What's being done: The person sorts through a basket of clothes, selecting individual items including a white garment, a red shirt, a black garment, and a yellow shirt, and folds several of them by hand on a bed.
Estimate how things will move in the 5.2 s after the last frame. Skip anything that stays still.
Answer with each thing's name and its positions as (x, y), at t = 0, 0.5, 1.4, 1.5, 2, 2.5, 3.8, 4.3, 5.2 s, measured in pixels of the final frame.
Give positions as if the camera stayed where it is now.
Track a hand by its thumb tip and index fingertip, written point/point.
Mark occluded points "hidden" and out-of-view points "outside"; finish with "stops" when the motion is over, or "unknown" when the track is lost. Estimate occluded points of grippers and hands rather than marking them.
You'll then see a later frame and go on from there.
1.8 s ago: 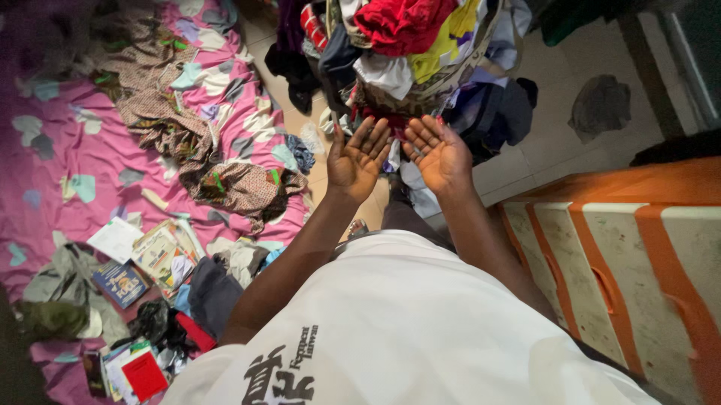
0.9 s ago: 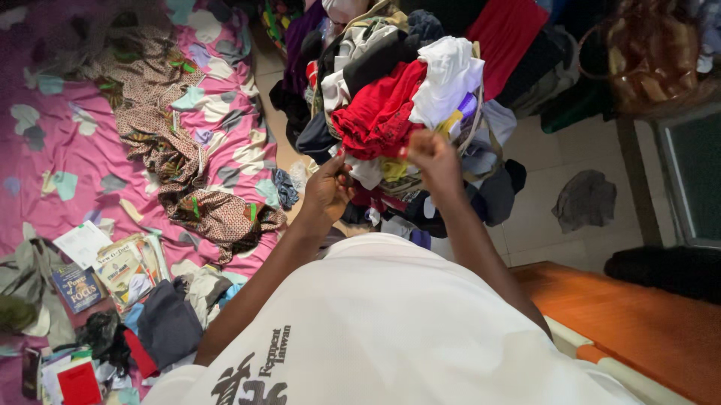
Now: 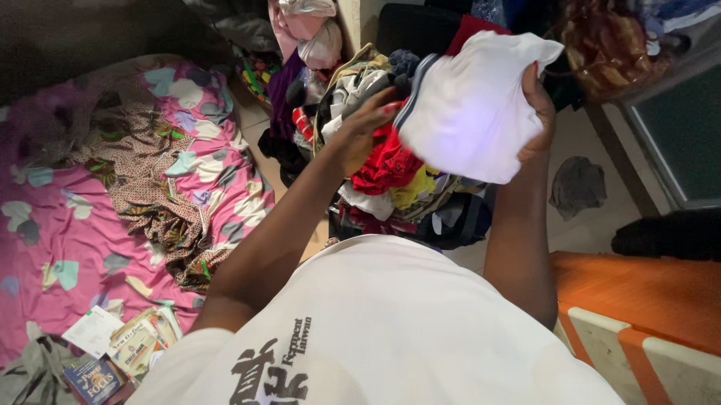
white underwear with striped waistband: (473, 107) (463, 140) (417, 153) (417, 147) (410, 138) (412, 166) (382, 148) (396, 83) (540, 163)
left hand: (390, 110)/(391, 93) (400, 140)/(408, 99) (391, 157)/(389, 141) (370, 103)/(390, 90) (376, 125)/(382, 123) (381, 181)/(377, 146) (353, 153)/(366, 133) (375, 69)/(379, 70) (510, 108)/(518, 105)
right hand: (535, 70)/(504, 52) (527, 112)/(510, 101) (430, 140)/(425, 124) (437, 122)/(433, 107) (444, 139)/(450, 111) (440, 163)/(442, 147) (417, 147)/(391, 141) (424, 104)/(421, 90) (560, 181)/(564, 155)

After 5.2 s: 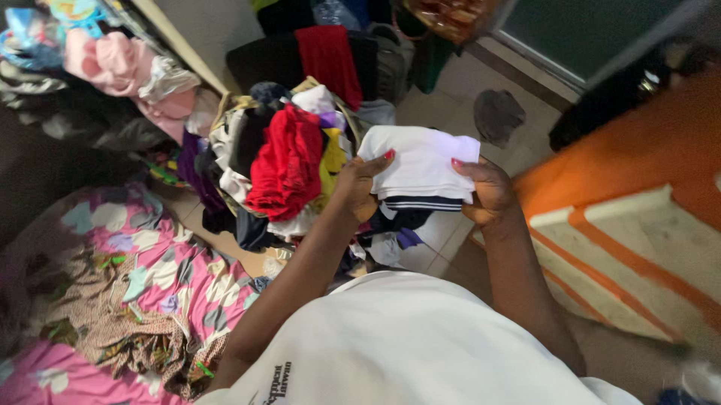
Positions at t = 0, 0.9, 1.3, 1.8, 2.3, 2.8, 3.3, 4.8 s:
white underwear with striped waistband: (419, 168) (686, 179) outside outside (718, 116) (696, 136) (608, 145) outside
left hand: (391, 154)/(395, 148) (674, 147)/(679, 138) outside outside (715, 92)/(719, 22) (691, 117)/(701, 84) (616, 151)/(631, 123) (684, 101)/(694, 65)
right hand: (457, 163)/(445, 149) outside outside outside outside outside outside outside

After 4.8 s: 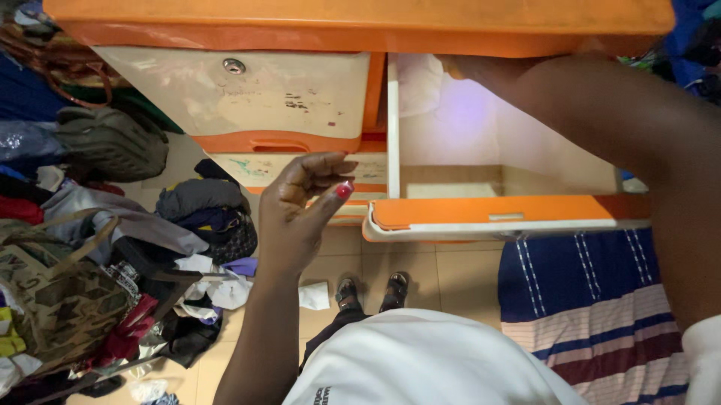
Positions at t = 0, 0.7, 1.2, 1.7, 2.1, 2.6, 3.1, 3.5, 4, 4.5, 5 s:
cream and orange plastic drawer: (513, 197) (513, 197) (498, 195) (494, 156) (472, 109) (469, 106) hidden hidden hidden hidden hidden
red shirt with black lettering: outside outside outside outside outside outside outside outside outside (100, 374) (125, 331)
left hand: (346, 188)/(340, 157) (418, 262)/(375, 240) (421, 245)/(420, 244) (428, 195)/(398, 164) (422, 134)/(393, 88) (418, 133)/(387, 71) (268, 323)/(224, 312) outside outside (225, 385)/(206, 378) (210, 341)/(189, 339)
right hand: (424, 45)/(422, 16) (459, 130)/(415, 120) (485, 175)/(459, 165) (621, 188)/(623, 157) (519, 121)/(599, 106) (491, 112)/(548, 97) (352, 233)/(351, 219) (211, 366)/(197, 337) (189, 325)/(176, 302) (157, 302)/(162, 283) (216, 279)/(225, 247)

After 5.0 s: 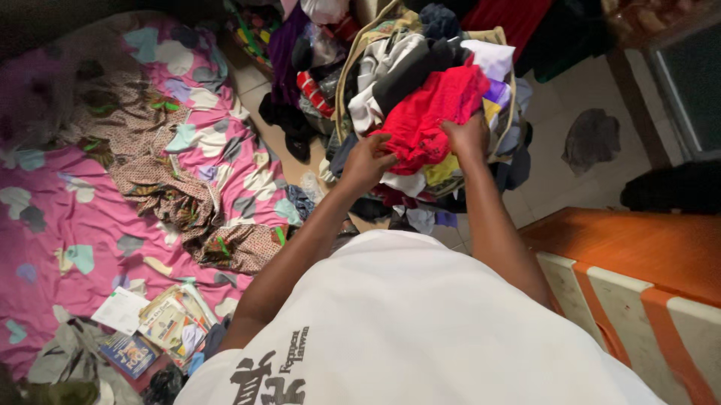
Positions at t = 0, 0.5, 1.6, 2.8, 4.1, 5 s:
red shirt with black lettering: (430, 115) (441, 119) (348, 133) (299, 100) (338, 123) (407, 107)
left hand: (395, 159)/(387, 138) (349, 120)/(389, 125) (311, 134)/(323, 129) (275, 93)/(280, 67) (294, 48)/(293, 35) (335, 155)/(345, 146)
right hand: (442, 126)/(478, 114) (459, 122)/(451, 96) (385, 111)/(381, 82) (348, 104)/(358, 65) (358, 120)/(356, 110) (467, 79)/(466, 65)

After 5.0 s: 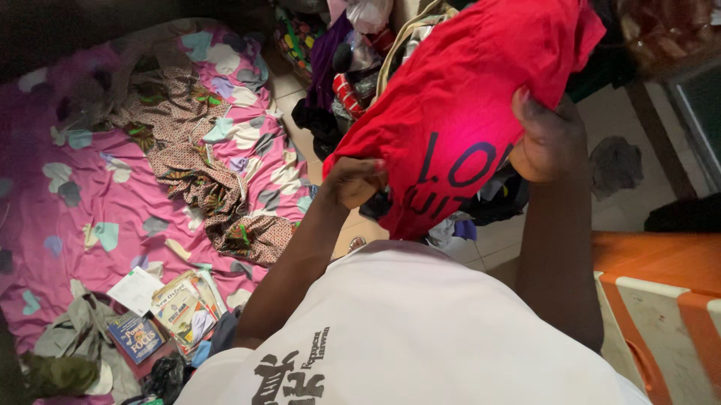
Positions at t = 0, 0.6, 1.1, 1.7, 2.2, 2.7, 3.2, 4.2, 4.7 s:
red shirt with black lettering: (462, 118) (476, 118) (502, 125) (401, 168) (399, 137) (399, 132) (406, 147) (441, 144) (509, 103)
left hand: (379, 164)/(389, 156) (393, 146)/(381, 134) (339, 175)/(350, 159) (350, 147)/(388, 140) (376, 170)/(394, 144) (369, 92)/(365, 49) (367, 86)/(361, 31) (427, 103)/(434, 101) (408, 122)/(445, 160)
right hand: (526, 96)/(526, 82) (500, 102)/(517, 93) (516, 101)/(554, 88) (469, 134)/(453, 147) (431, 161)/(447, 102) (436, 138)/(447, 117) (445, 124)/(452, 86) (458, 155)/(466, 127) (524, 112)/(532, 97)

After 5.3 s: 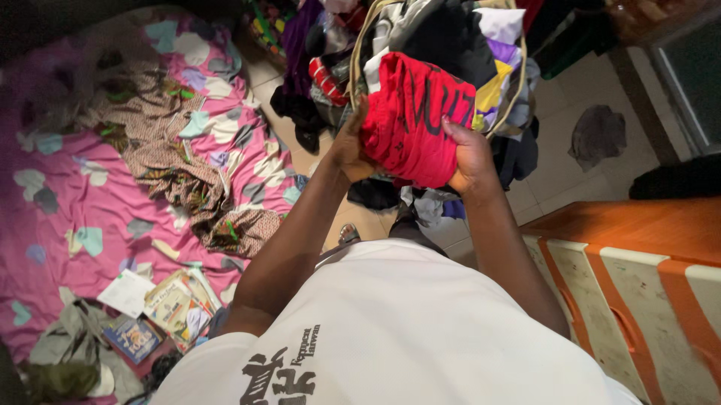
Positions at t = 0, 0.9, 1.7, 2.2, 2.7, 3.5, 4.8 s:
red shirt with black lettering: (417, 121) (386, 137) (409, 148) (448, 183) (455, 184) (352, 100) (352, 100)
brown patterned cloth: (163, 163) (163, 163) (163, 163) hidden hidden hidden (126, 68)
black garment: (445, 39) (445, 39) hidden hidden hidden hidden (562, 18)
left hand: (350, 97)/(402, 104) (373, 150)/(377, 140) (406, 144)/(399, 141) (446, 186)/(436, 183) (455, 183)/(447, 187) (371, 136)/(365, 142) (460, 102)/(471, 103)
right hand: (448, 116)/(432, 102) (386, 118)/(382, 104) (405, 96)/(398, 111) unknown

